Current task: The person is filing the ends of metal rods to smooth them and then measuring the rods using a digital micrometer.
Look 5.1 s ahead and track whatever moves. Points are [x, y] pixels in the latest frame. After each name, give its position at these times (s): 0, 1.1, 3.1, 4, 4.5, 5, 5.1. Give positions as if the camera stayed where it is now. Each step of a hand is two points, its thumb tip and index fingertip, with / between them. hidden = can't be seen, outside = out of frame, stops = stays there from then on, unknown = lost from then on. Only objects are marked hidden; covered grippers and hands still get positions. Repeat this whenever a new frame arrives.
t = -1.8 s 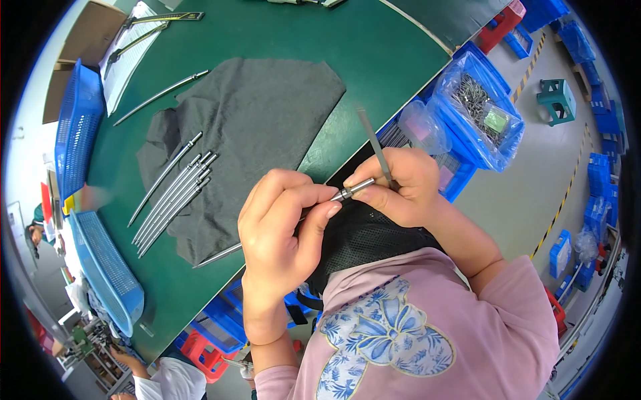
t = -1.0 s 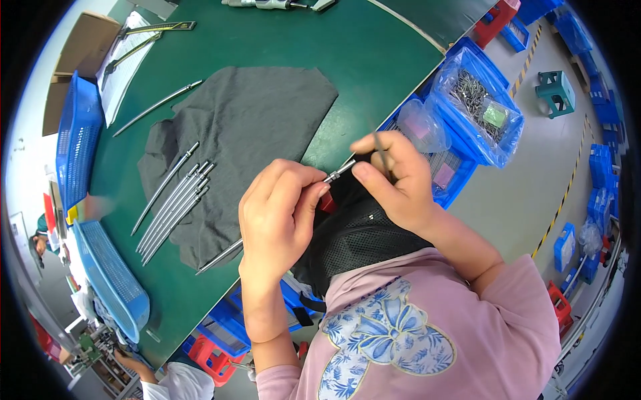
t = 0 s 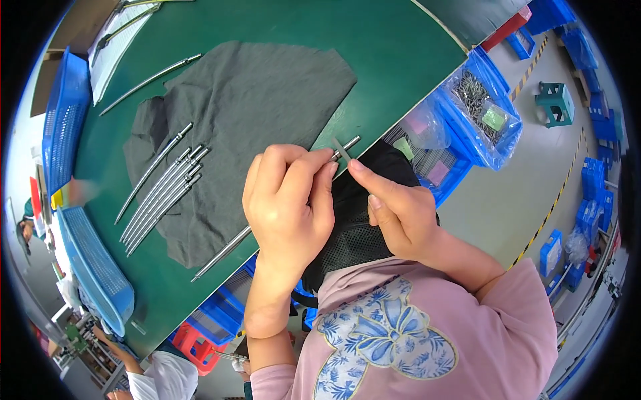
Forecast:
flat metal hand file: [345, 154] [339, 138] [353, 158] [344, 149] [347, 152] [363, 70] [360, 68]
right hand: [376, 192]/[354, 162] [377, 192]/[349, 157] [385, 202]/[360, 165] [387, 204]/[358, 168] [369, 189]/[354, 167] [360, 96]/[367, 70] [355, 95]/[363, 77]

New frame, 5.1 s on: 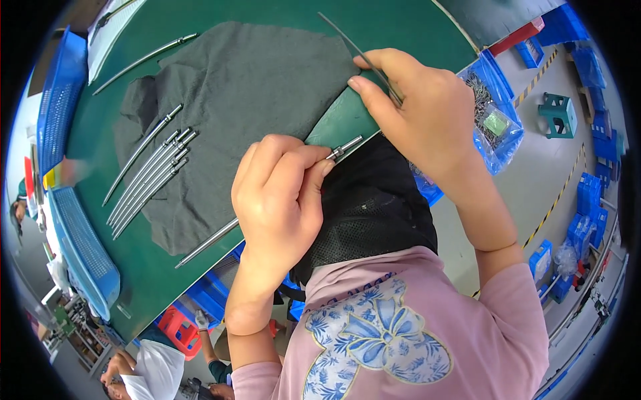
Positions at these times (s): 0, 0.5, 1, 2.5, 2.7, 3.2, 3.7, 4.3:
flat metal hand file: [364, 56] [312, 160] [381, 71] [374, 79] [377, 73] [377, 38] [370, 145] [364, 153]
steel rod with collar: [267, 199] [265, 198] [264, 197] [138, 93] stops
steel rod with collar: [136, 152] [136, 152] [136, 152] [138, 157] [145, 153] [157, 182] [249, 204] [254, 203]
dark grey cloth: [228, 120] [217, 135] [228, 124] [212, 136] [214, 131] [221, 121] stops
left hand: [321, 162]/[319, 155] [318, 160]/[316, 158] [317, 156]/[317, 152] [170, 135]/[168, 128] [179, 124]/[173, 120] [193, 167]/[182, 153] [293, 185]/[294, 167] [310, 166]/[312, 152]
right hand: [356, 84]/[366, 66] [350, 155]/[343, 144] [376, 107]/[378, 100] [376, 110]/[361, 99] [375, 97]/[366, 73] [396, 72]/[386, 43] [395, 172]/[376, 128] [382, 189]/[368, 155]

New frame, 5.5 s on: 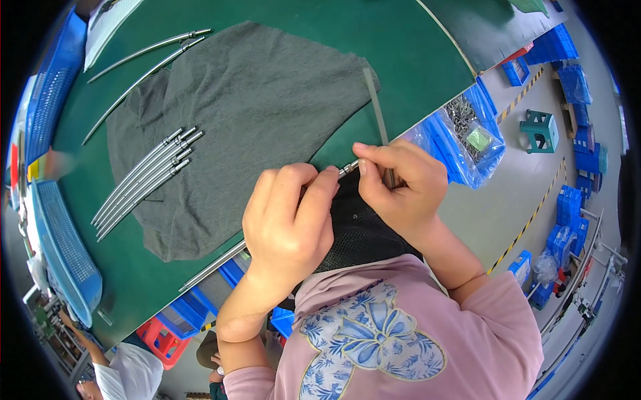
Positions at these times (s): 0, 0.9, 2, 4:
flat metal hand file: [380, 118] [352, 145] [369, 158] [335, 141]
steel rod with collar: [273, 225] [271, 233] [266, 211] [269, 209]
right hand: [362, 161]/[359, 145] [350, 207]/[347, 184] [378, 191]/[382, 133] [361, 195]/[348, 165]

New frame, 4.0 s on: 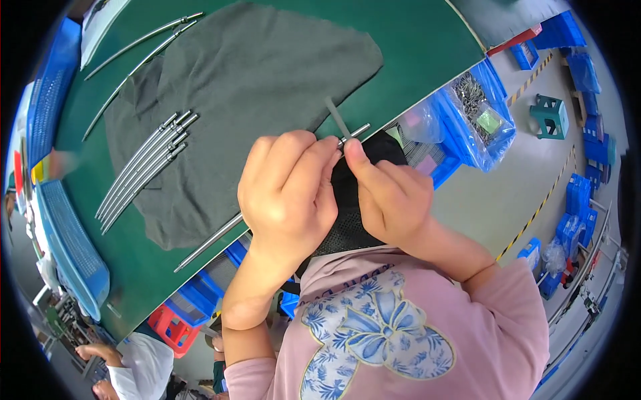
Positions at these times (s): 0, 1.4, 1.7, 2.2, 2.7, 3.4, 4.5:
flat metal hand file: [340, 121] [352, 142] [357, 154] [356, 151] [342, 132] [341, 129] [382, 93]
right hand: [368, 177]/[353, 146] [371, 186]/[354, 155] [370, 187]/[355, 157] [373, 186]/[357, 157] [372, 186]/[353, 153] [367, 175]/[353, 147] [354, 144]/[379, 87]

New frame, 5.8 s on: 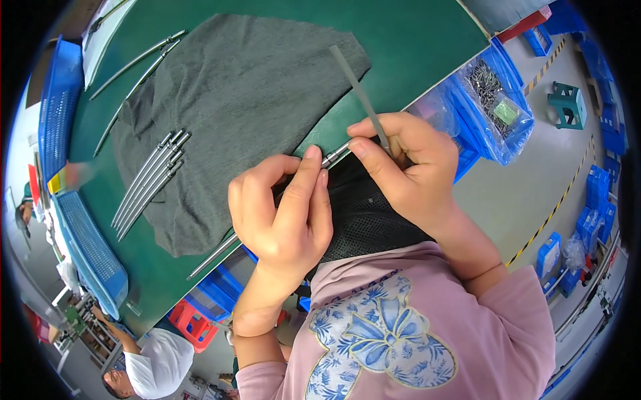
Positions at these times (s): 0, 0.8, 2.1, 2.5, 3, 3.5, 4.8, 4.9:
flat metal hand file: [363, 97] [349, 149] [343, 139] [358, 161] hidden hidden [357, 134] [353, 134]
steel rod with collar: [272, 206] [272, 208] [272, 208] [274, 216] [251, 228] [272, 186] [264, 208] [263, 209]
left hand: [314, 172]/[317, 152] [325, 167]/[326, 159] [330, 161]/[328, 165] [332, 169]/[331, 169] [335, 176]/[334, 161] [360, 140]/[352, 134] [346, 148]/[338, 149] [344, 146]/[334, 151]
right hand: [354, 141]/[358, 131] [379, 192]/[361, 157] [398, 203]/[366, 165] [375, 192]/[357, 163] [374, 181]/[359, 158] [386, 160]/[375, 133] [377, 170]/[365, 146] [376, 170]/[363, 146]

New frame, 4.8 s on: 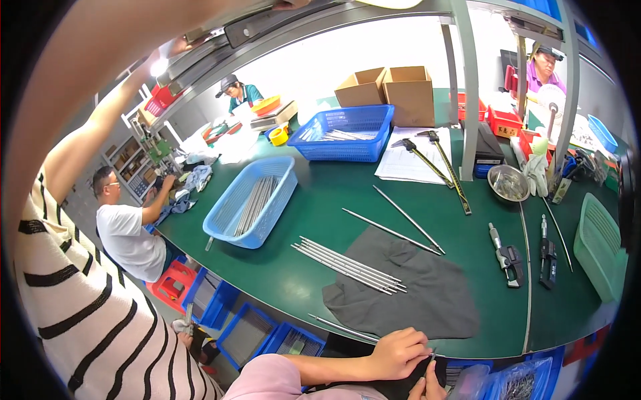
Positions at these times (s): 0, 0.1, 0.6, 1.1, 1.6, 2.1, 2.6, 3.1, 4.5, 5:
flat metal hand file: [434, 355] [433, 353] [425, 365] [427, 370] [422, 367] [425, 366] [427, 364] [426, 366] [433, 351] [458, 364]
steel rod with collar: [370, 338] [370, 338] [367, 345] [381, 345] [383, 346] [384, 345] stops
left hand: [427, 354]/[426, 351] [428, 352]/[424, 350] [421, 360]/[415, 360] [411, 356]/[415, 354] [414, 358]/[421, 354] [415, 357]/[424, 352] [418, 354]/[423, 351] [417, 354]/[425, 350] [417, 353]/[424, 349] [418, 351]/[419, 349]
right hand: [421, 378]/[431, 363] [421, 377]/[430, 362] [414, 386]/[425, 369] [414, 394]/[431, 372] [408, 396]/[426, 369] [409, 399]/[426, 368] [411, 392]/[427, 364] [411, 385]/[425, 363] [415, 379]/[428, 356] [428, 377]/[455, 360]

